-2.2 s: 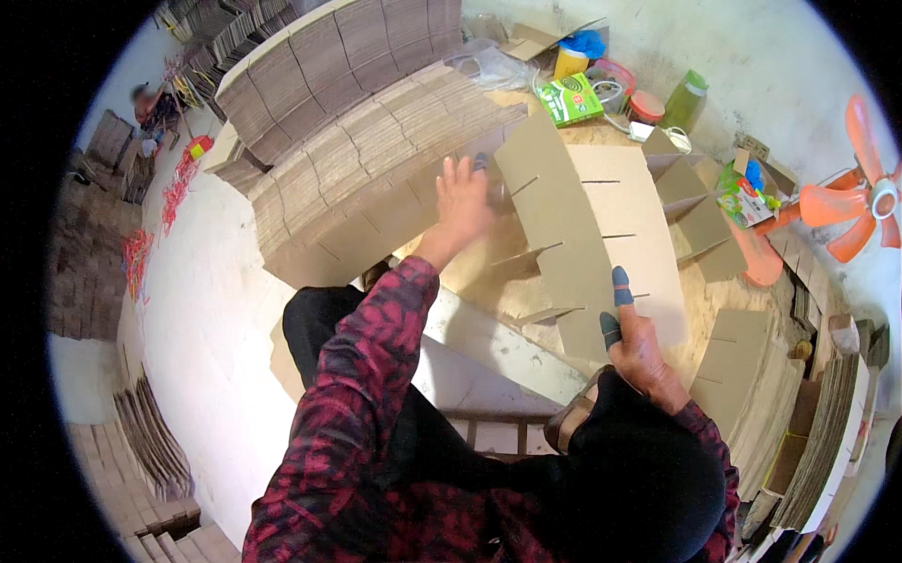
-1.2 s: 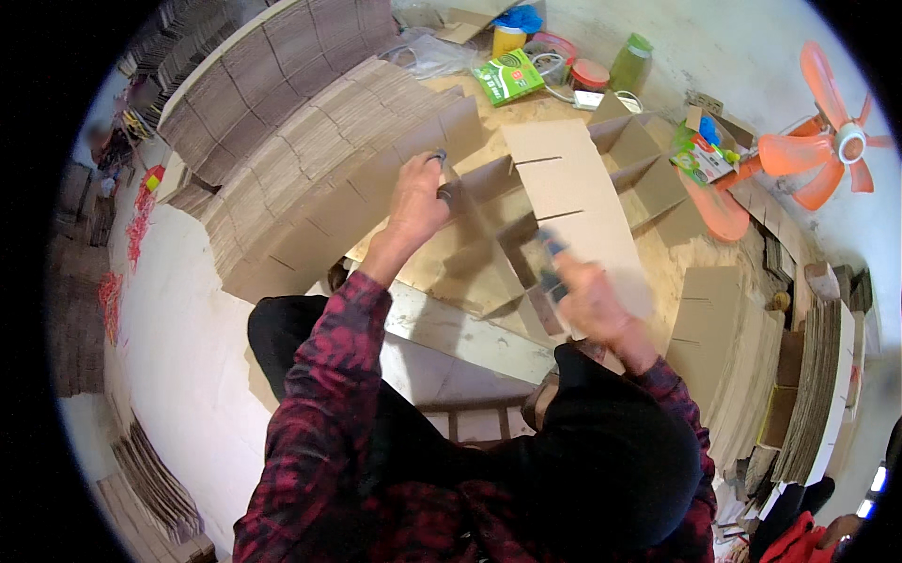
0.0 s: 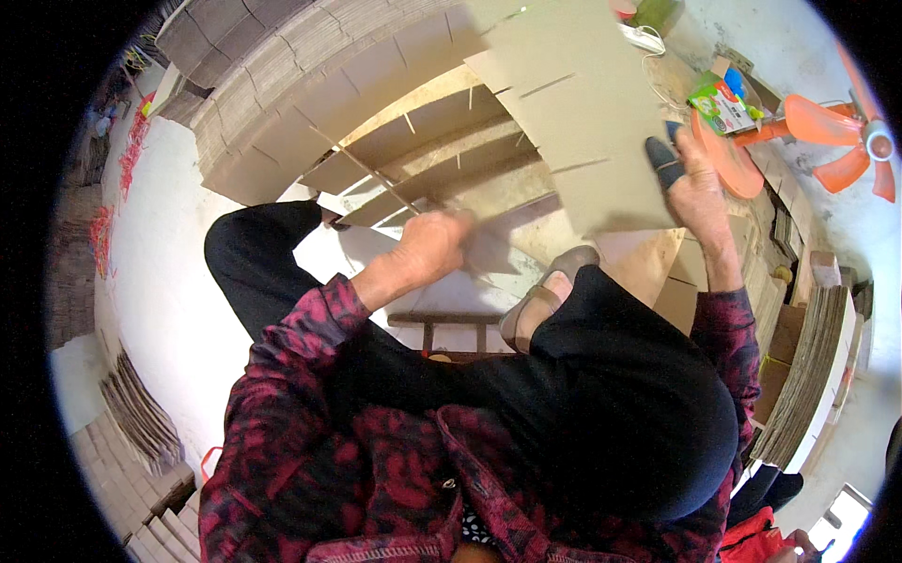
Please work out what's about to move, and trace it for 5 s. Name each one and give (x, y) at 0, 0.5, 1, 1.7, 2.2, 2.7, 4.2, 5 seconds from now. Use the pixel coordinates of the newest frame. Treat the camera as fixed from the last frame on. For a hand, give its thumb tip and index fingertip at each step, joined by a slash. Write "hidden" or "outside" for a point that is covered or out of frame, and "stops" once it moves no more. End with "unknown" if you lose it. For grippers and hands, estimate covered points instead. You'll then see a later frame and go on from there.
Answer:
cardboard divider grid: (479, 162) (447, 178) (446, 174) (471, 157) (460, 164) (470, 153) (471, 154) (494, 155)
short slotted cardboard strip: (374, 175) (373, 174) (373, 175) (360, 174) (367, 174) (370, 176) (373, 179) (378, 193)
short slotted cardboard strip: (585, 113) (469, 127) (430, 136) (426, 146) (434, 160) (426, 145) (432, 150) (437, 166)
short slotted cardboard strip: (527, 94) (527, 94) (527, 94) (527, 94) (527, 94) (567, 138) (507, 67) (513, 145)
left hand: (453, 238)/(454, 232) (460, 245)/(464, 232) (464, 242)/(470, 226) (457, 250)/(462, 235) (450, 249)/(456, 237) (501, 230)/(508, 211) (518, 219)/(520, 210) (504, 236)/(503, 230)
right hand: (649, 144)/(650, 136) (571, 163)/(552, 111) (531, 193)/(505, 154) (530, 210)/(509, 191) (531, 227)/(517, 209) (621, 143)/(634, 124) (571, 112)/(554, 89) (538, 180)/(523, 163)

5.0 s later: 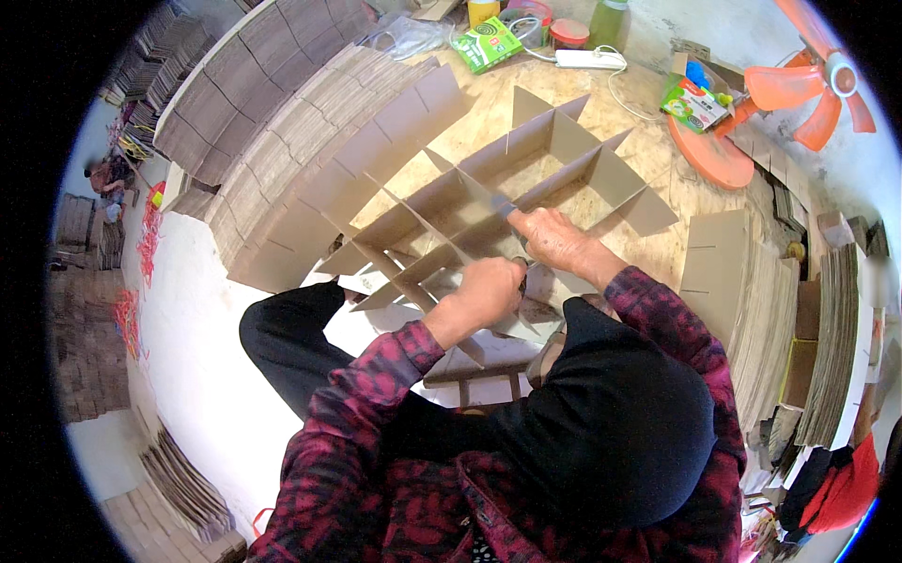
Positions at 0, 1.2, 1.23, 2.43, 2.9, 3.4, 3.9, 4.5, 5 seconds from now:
cardboard divider grid: (486, 218) (500, 219) (497, 218) (490, 220) (509, 223) (544, 291) (558, 174) (239, 380) (288, 380)
short slotted cardboard strip: (390, 270) (388, 285) (384, 285) (384, 279) (404, 256) hidden hidden hidden hidden
short slotted cardboard strip: (493, 214) (490, 206) (485, 205) (489, 209) (514, 206) hidden hidden hidden hidden
short slotted cardboard strip: (712, 274) (718, 198) (695, 189) (559, 192) (565, 240) hidden hidden hidden hidden
short slotted cardboard strip: hidden hidden hidden (716, 285) (716, 285) (716, 285) (716, 285) (716, 285) (737, 285)
left hand: (512, 290)/(510, 285) (497, 277)/(508, 259) (511, 271)/(521, 252) (554, 262)/(555, 253) (428, 362)/(466, 317) (448, 303)/(470, 286) (357, 190)/(368, 196) (237, 420)/(232, 412) (253, 253)/(245, 243)
right hand: (532, 232)/(516, 219) (740, 294)/(751, 285) (730, 282)/(742, 267) (617, 239)/(606, 229) (543, 179)/(539, 167) (595, 319)/(597, 294) (806, 402)/(829, 371) (704, 381)/(721, 362) (752, 352)/(767, 337)

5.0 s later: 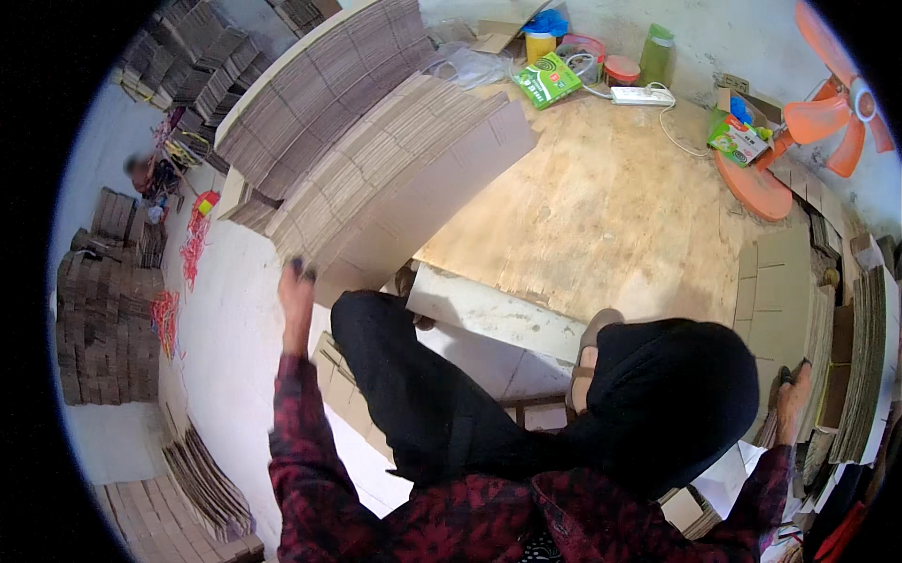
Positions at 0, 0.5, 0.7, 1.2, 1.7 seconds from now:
short slotted cardboard strip: (782, 317) (811, 323) (822, 310) (586, 123) (586, 119)
long slotted cardboard strip: (416, 197) (466, 179) (448, 162) (498, 186) (518, 198)
left hand: (323, 270)/(314, 259) (471, 142)/(464, 122) (454, 137)/(448, 126) (508, 164)/(511, 161) (538, 181)/(545, 175)
right hand: (795, 380)/(808, 365) (797, 416)/(805, 406) (797, 405)/(809, 396) (630, 189)/(645, 137) (621, 180)/(625, 121)

